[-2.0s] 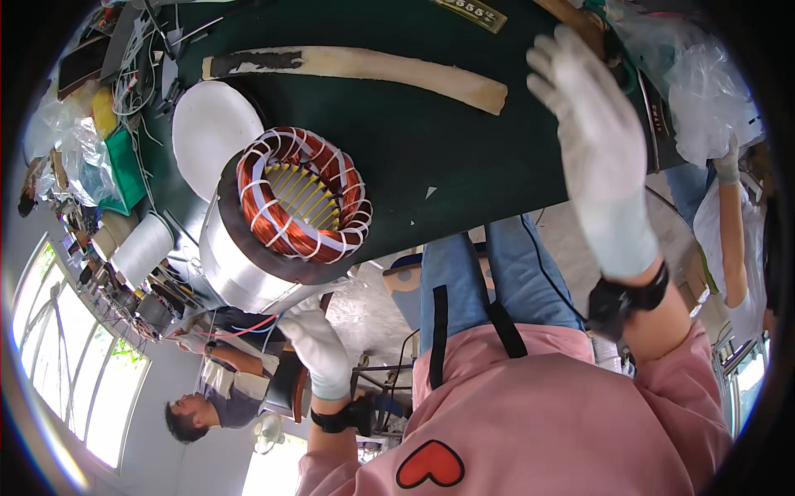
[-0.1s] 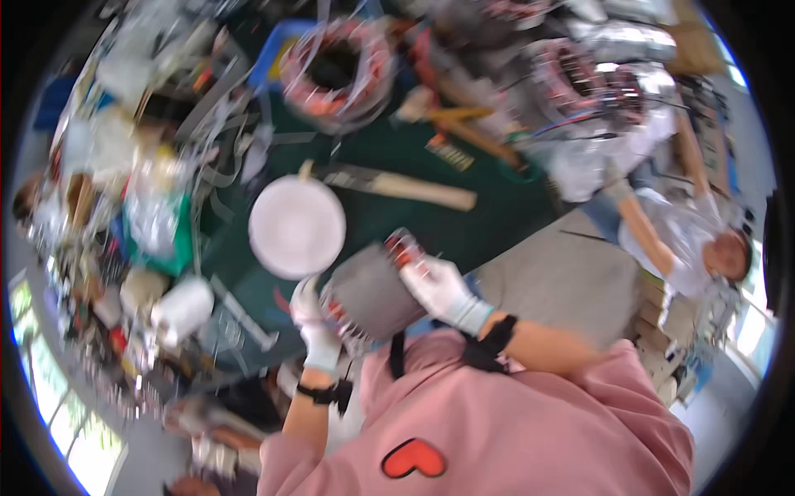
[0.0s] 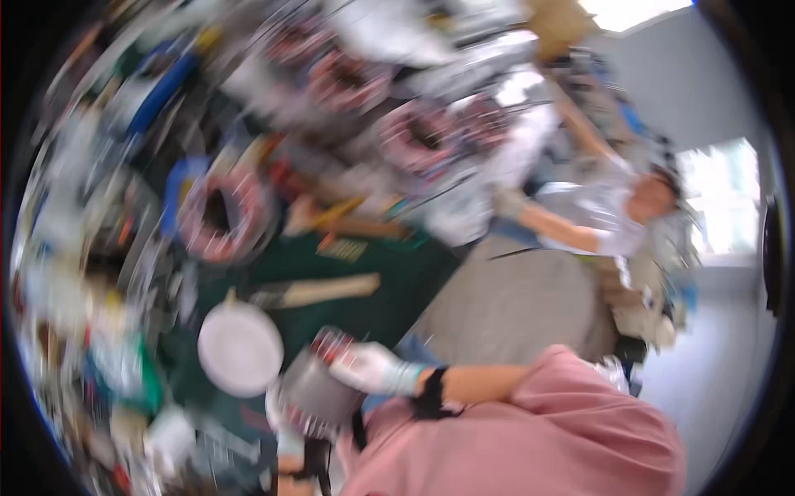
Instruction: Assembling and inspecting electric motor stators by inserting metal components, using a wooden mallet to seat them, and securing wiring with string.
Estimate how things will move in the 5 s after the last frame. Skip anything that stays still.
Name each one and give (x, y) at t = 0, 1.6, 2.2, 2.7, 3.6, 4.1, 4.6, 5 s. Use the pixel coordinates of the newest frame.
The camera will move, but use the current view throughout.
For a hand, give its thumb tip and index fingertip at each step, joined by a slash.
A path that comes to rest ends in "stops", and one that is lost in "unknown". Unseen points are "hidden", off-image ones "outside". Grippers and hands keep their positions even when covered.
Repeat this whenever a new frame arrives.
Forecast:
grey stator with laced copper windings: (319, 384) (590, 411) (536, 480) outside outside outside outside outside
left hand: (277, 385)/(283, 373) (601, 395)/(599, 397) (540, 476)/(537, 474) outside outside outside outside outside
right hand: (341, 359)/(339, 361) (573, 429)/(569, 418) (504, 483)/(507, 481) outside outside outside outside outside

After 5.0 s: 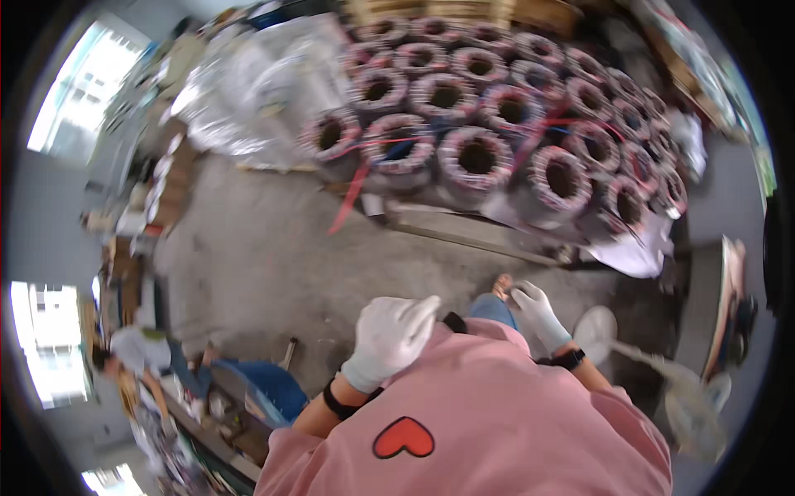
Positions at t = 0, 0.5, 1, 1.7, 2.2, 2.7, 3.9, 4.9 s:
left hand: (429, 316)/(437, 301) (262, 318)/(256, 310) (194, 346)/(192, 346) (193, 388)/(194, 388) (183, 374)/(184, 373) (204, 371)/(206, 370) (207, 442)/(211, 438) outside
right hand: (516, 292)/(508, 293) (347, 238)/(348, 244) (174, 254)/(178, 257) (173, 354)/(176, 352) (176, 398)/(180, 395) (191, 393)/(192, 389) (187, 417)/(187, 410) outside

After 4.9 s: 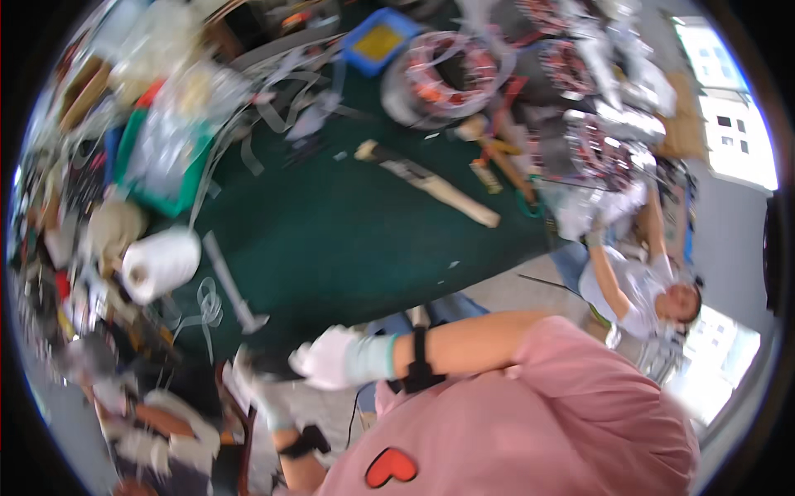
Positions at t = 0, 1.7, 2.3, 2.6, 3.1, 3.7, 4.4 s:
grey stator with orange windings and long leads: (584, 151) (569, 164) (619, 225) (653, 248) (511, 277) (400, 272) (394, 274)
round white turntable with black base: (252, 378) (386, 241) stops
left hand: (260, 358)/(247, 342) (588, 152)/(577, 134) (630, 210)/(625, 201) (648, 242)/(646, 231) (500, 287)/(481, 283) (385, 301)/(370, 301) (434, 382)/(431, 380)
right hand: (314, 369)/(316, 350) (577, 174)/(572, 171) (623, 219)/(609, 217) unknown

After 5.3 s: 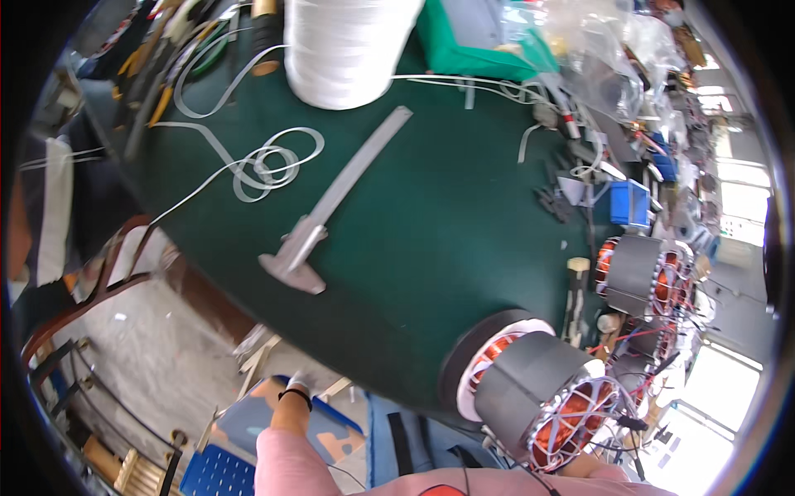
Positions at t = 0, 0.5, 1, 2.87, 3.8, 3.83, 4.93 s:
blue chair with patterned cushion: (267, 440) (383, 391) hidden hidden hidden hidden hidden
left hand: (320, 380)/(327, 372) (335, 340)/(339, 335) (349, 351)/(355, 350) (441, 437)/(453, 422) (451, 337)/(463, 325) (453, 323)/(464, 310) (413, 371)/(427, 356)
right hand: (495, 450)/(492, 441) (480, 443)/(480, 435) (538, 425)/(519, 423) (373, 452)/(379, 422) (424, 451)/(417, 429) (441, 449)/(434, 430) (419, 458)/(421, 458)

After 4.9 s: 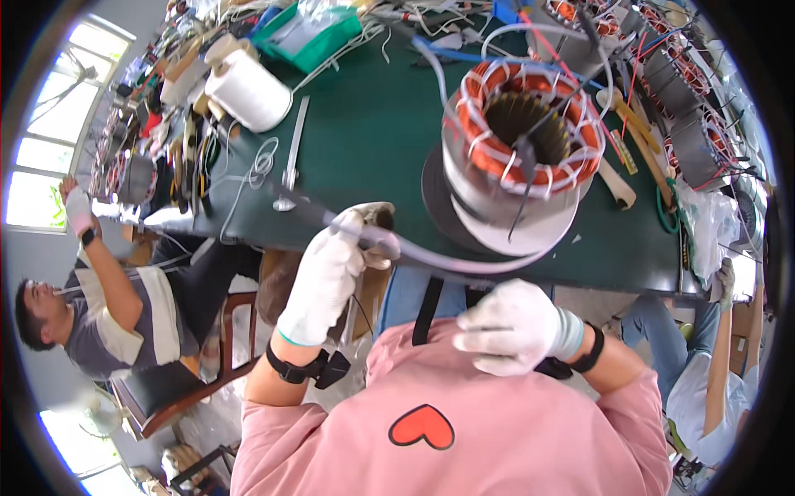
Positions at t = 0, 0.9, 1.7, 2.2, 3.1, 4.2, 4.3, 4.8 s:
thin metal lacing needle: hidden hidden hidden hidden hidden (387, 25) (363, 32) (372, 350)
left hand: (354, 210)/(383, 210) (437, 310)/(433, 299) (443, 313)/(459, 284) (452, 352)/(463, 314) (408, 12)/(404, 27) (375, 30)/(369, 31) (361, 28)/(356, 31) (362, 339)/(365, 337)
right hand: (477, 349)/(462, 332) (467, 293)/(462, 265) (468, 343)/(445, 335) (441, 383)/(416, 382) (591, 256)/(590, 247) (584, 260)/(583, 251) (586, 262)/(584, 253) (378, 361)/(363, 333)

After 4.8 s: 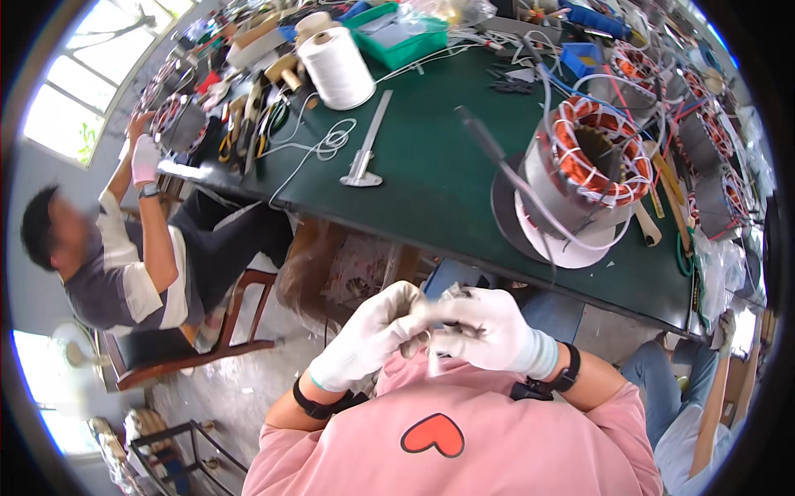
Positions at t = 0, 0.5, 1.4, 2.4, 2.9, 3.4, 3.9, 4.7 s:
white binding string: (329, 143) (329, 143) (328, 229) (388, 260) (368, 264) (423, 302) (508, 336) (526, 329)
thin metal lacing needle: (431, 329) (474, 303) (437, 329) (554, 350) (445, 322) (555, 351) (639, 357) (577, 338)
left hand: (424, 316)/(423, 317) (319, 240)/(310, 222) (398, 284)/(398, 287) (311, 136)/(300, 137) (346, 211)/(366, 204) (444, 331)/(459, 335) (408, 319)/(415, 323) (458, 340)/(470, 327)
right hand: (437, 340)/(428, 310) (479, 319)/(476, 324) (453, 329)/(440, 342) (537, 349)/(539, 343) (453, 332)/(449, 326) (552, 354)/(545, 360) (640, 364)/(635, 364) (588, 350)/(574, 358)

